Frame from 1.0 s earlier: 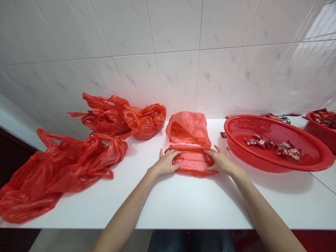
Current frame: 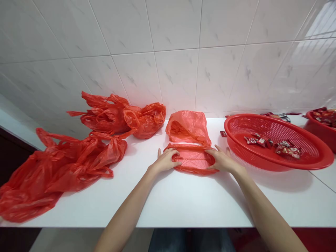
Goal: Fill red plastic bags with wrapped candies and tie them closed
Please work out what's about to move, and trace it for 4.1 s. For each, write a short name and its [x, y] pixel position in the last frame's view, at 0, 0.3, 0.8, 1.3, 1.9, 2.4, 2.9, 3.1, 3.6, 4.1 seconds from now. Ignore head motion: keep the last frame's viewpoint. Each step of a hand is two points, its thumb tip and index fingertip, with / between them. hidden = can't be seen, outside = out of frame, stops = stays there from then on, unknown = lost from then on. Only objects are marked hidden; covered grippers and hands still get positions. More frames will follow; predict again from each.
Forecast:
handful of wrapped candies: [276, 145] [276, 145] [276, 145] [276, 145] [276, 145] [276, 145] [272, 147] [271, 146] [263, 147] [257, 145]
left hand: [180, 163]/[180, 158] [181, 162]/[183, 157] [182, 165]/[181, 155] [182, 160]/[185, 159] [205, 184]/[208, 187] stops
right hand: [208, 169]/[202, 152] [204, 163]/[202, 158] [205, 167]/[202, 154] [203, 160]/[201, 155] [237, 129]/[234, 122] [242, 145]/[239, 146] [259, 149]/[253, 146] [277, 154]/[262, 140] [259, 145]/[256, 144] [251, 154]/[242, 141]

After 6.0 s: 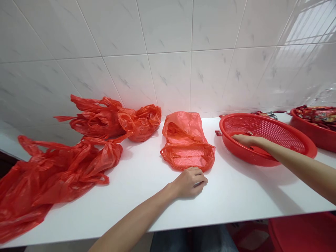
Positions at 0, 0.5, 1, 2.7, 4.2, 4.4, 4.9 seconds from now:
handful of wrapped candies: [248, 143] [247, 142] [247, 142] [241, 140] [190, 154] stops
left hand: [204, 182]/[207, 186] [204, 182]/[207, 186] [204, 182]/[207, 186] [204, 183]/[207, 186] [192, 165]/[197, 166] [188, 160]/[193, 156] [192, 159]/[193, 155]

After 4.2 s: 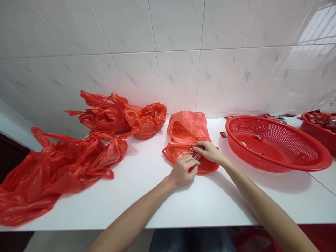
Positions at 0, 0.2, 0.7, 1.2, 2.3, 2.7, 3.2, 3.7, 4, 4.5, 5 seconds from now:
left hand: [196, 165]/[201, 166] [192, 160]/[197, 156] [196, 159]/[197, 155] [194, 154]/[196, 159] [197, 156]/[198, 160] [192, 150]/[189, 160] [191, 149]/[191, 158] [182, 147]/[184, 149] [181, 152]/[184, 150] [179, 158]/[182, 151] [182, 152]/[184, 148]
right hand: [193, 148]/[193, 151] [194, 145]/[197, 151] [195, 143]/[195, 147] [194, 146]/[197, 149] [196, 147]/[196, 147] [195, 148]/[198, 148] [195, 147]/[195, 150] [201, 141]/[203, 144] [195, 152]/[193, 150] [203, 153]/[200, 151] [193, 153]/[191, 149]

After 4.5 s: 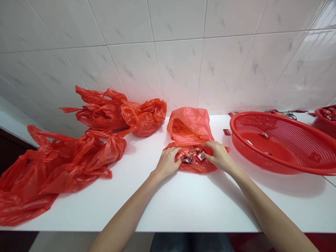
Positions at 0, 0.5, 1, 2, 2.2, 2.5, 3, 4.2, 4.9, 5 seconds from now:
orange-red candy with gold lettering: [181, 155] [186, 152] [191, 151] [191, 152] [191, 152] [191, 152] [191, 152] [190, 152] [185, 149] [186, 149]
left hand: [179, 157]/[183, 150] [182, 151]/[184, 147] [192, 154]/[194, 156] [194, 159]/[193, 159] [193, 158]/[194, 159] [193, 158]/[192, 161] [192, 158]/[193, 159] [192, 158]/[193, 162] [185, 153]/[182, 160] [186, 153]/[183, 160]
right hand: [204, 152]/[201, 151] [194, 152]/[192, 149] [195, 149]/[195, 155] [193, 151]/[195, 155] [193, 151]/[194, 156] [194, 150]/[194, 155] [194, 150]/[194, 155] [195, 150]/[195, 156] [200, 147]/[199, 150] [200, 148]/[199, 152]

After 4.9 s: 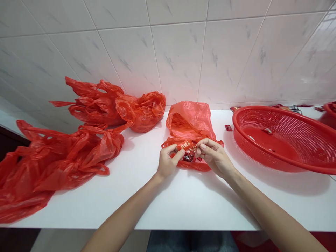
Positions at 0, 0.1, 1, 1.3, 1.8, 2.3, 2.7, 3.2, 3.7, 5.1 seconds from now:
orange-red candy with gold lettering: [184, 146] [186, 146] [191, 149] [192, 150] [192, 150] [185, 149] [184, 149] hidden hidden hidden
left hand: [185, 150]/[181, 157] [186, 150]/[182, 157] [189, 152]/[189, 157] [191, 153]/[192, 159] [190, 153]/[193, 158] [182, 149]/[183, 154] [184, 150]/[186, 148] [193, 159]/[190, 151] [192, 159]/[187, 149] [192, 157]/[187, 148]
right hand: [200, 145]/[200, 147] [201, 146]/[200, 149] [195, 148]/[196, 150] [196, 148]/[197, 151] [196, 148]/[198, 152] [199, 143]/[201, 146] [196, 146]/[197, 152] [193, 154]/[194, 159] [193, 154]/[194, 159] [195, 155]/[194, 156]

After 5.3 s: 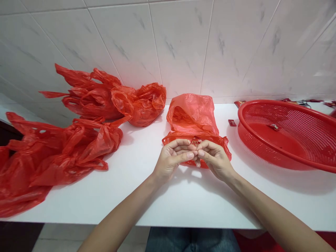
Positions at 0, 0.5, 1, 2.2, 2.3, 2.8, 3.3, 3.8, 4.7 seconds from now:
open red plastic bag: [196, 150] [196, 150] [196, 150] [196, 150] [196, 150] [196, 150] [196, 150] [196, 150] [196, 142]
left hand: [194, 155]/[189, 145] [195, 157]/[190, 147] [196, 157]/[192, 149] [197, 155]/[193, 150] [197, 155]/[193, 150] [198, 156]/[193, 150] [198, 156]/[193, 151] [180, 143]/[182, 143] [165, 136]/[166, 135]
right hand: [198, 151]/[198, 153] [197, 152]/[196, 153] [198, 151]/[196, 152] [194, 152]/[195, 153] [194, 152]/[195, 154] [194, 151]/[195, 153] [194, 153]/[195, 153] [204, 141]/[202, 145] [225, 135]/[222, 131]

